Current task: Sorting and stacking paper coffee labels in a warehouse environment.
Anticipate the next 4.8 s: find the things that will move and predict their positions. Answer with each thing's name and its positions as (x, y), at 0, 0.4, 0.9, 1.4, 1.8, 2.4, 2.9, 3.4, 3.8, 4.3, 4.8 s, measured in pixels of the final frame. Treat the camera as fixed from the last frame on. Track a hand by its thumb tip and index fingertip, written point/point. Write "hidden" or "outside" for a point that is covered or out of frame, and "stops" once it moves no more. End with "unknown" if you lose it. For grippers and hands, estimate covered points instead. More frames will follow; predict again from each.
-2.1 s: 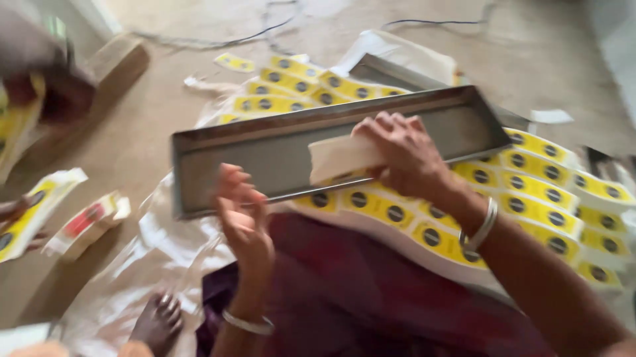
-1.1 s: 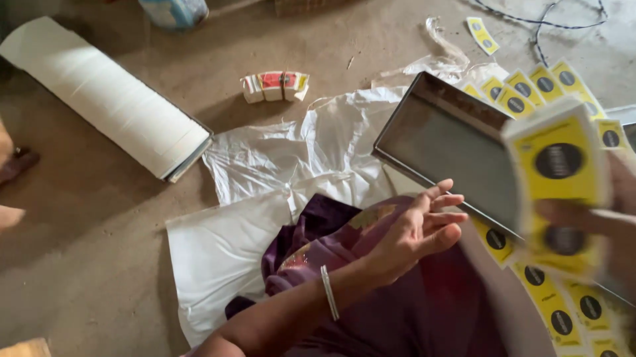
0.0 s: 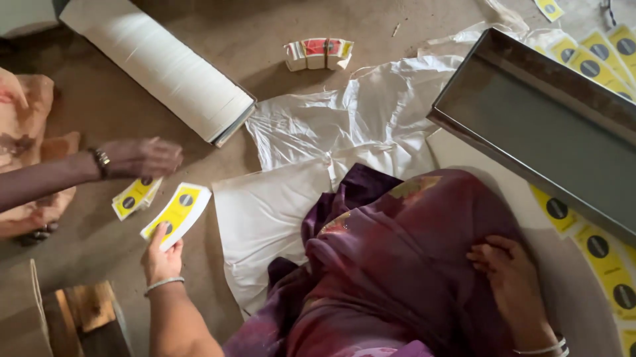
stack of yellow coffee labels: (177, 215) (195, 229) hidden hidden hidden hidden hidden hidden hidden hidden hidden
left hand: (164, 225)/(164, 223) (201, 167)/(211, 158) outside unknown
right hand: (490, 249)/(488, 240) (511, 272)/(508, 261) outside outside outside outside unknown

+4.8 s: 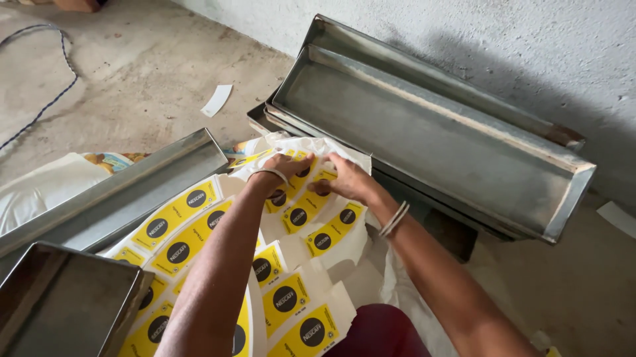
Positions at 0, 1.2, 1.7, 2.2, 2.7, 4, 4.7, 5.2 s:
stack of yellow coffee labels: (246, 312) (246, 312) (246, 312) (220, 308) (209, 308) (223, 338) outside outside
stack of yellow coffee labels: (289, 183) (270, 167) (189, 312) (212, 354) outside outside outside outside
left hand: (312, 157)/(297, 169) (278, 144)/(275, 146) (174, 221)/(192, 205) (212, 296)/(210, 281) (195, 336)/(206, 297) outside/(179, 348) outside/(167, 342) outside
right hand: (311, 189)/(325, 167) (284, 143)/(281, 130) (215, 284)/(213, 251) (212, 344)/(244, 275) (180, 346)/(211, 310) (286, 353)/(220, 291) (263, 339)/(251, 263) outside/(188, 343)

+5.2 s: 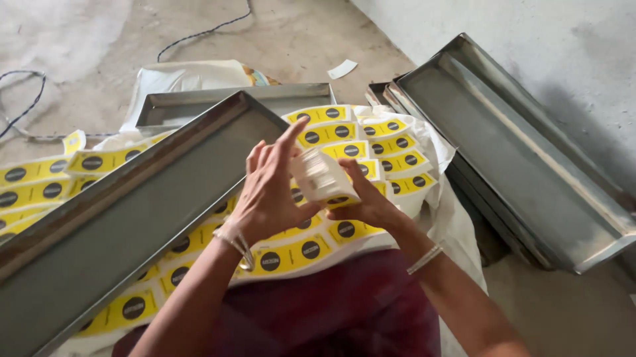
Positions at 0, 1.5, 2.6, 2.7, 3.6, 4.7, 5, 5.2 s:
long dark metal tray: (129, 213) (129, 213) (169, 195) (178, 204) (209, 173) stops
stack of yellow coffee labels: (324, 180) (300, 205) (179, 201) (168, 201) outside outside (1, 303) hidden
stack of yellow coffee labels: (326, 181) (299, 206) (175, 204) (164, 203) outside outside (2, 305) hidden
left hand: (318, 210)/(300, 123) (306, 230)/(257, 158) outside outside outside outside (43, 315)/(25, 288) (198, 256)/(194, 223)
right hand: (325, 219)/(329, 166) (312, 236)/(297, 182) unknown

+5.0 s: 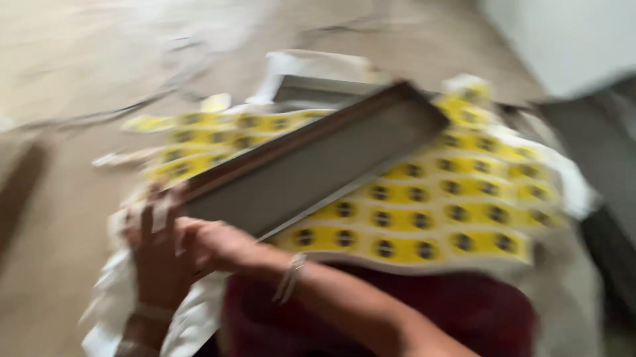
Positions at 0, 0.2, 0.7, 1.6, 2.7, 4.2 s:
stack of yellow coffee labels: (527, 172) (527, 172) (527, 172) (632, 154) outside outside
stack of yellow coffee labels: hidden hidden (494, 145) (491, 172) (498, 173) (610, 255)
left hand: (203, 225)/(193, 201) (343, 196)/(344, 168) (519, 190)/(529, 184) (513, 172)/(514, 171) (514, 179)/(501, 167) (591, 229)/(589, 221)
right hand: (195, 265)/(182, 256) (335, 197)/(333, 176) (517, 203)/(521, 195) (495, 195)/(509, 185) (530, 193)/(523, 193) (618, 275)/(621, 255)

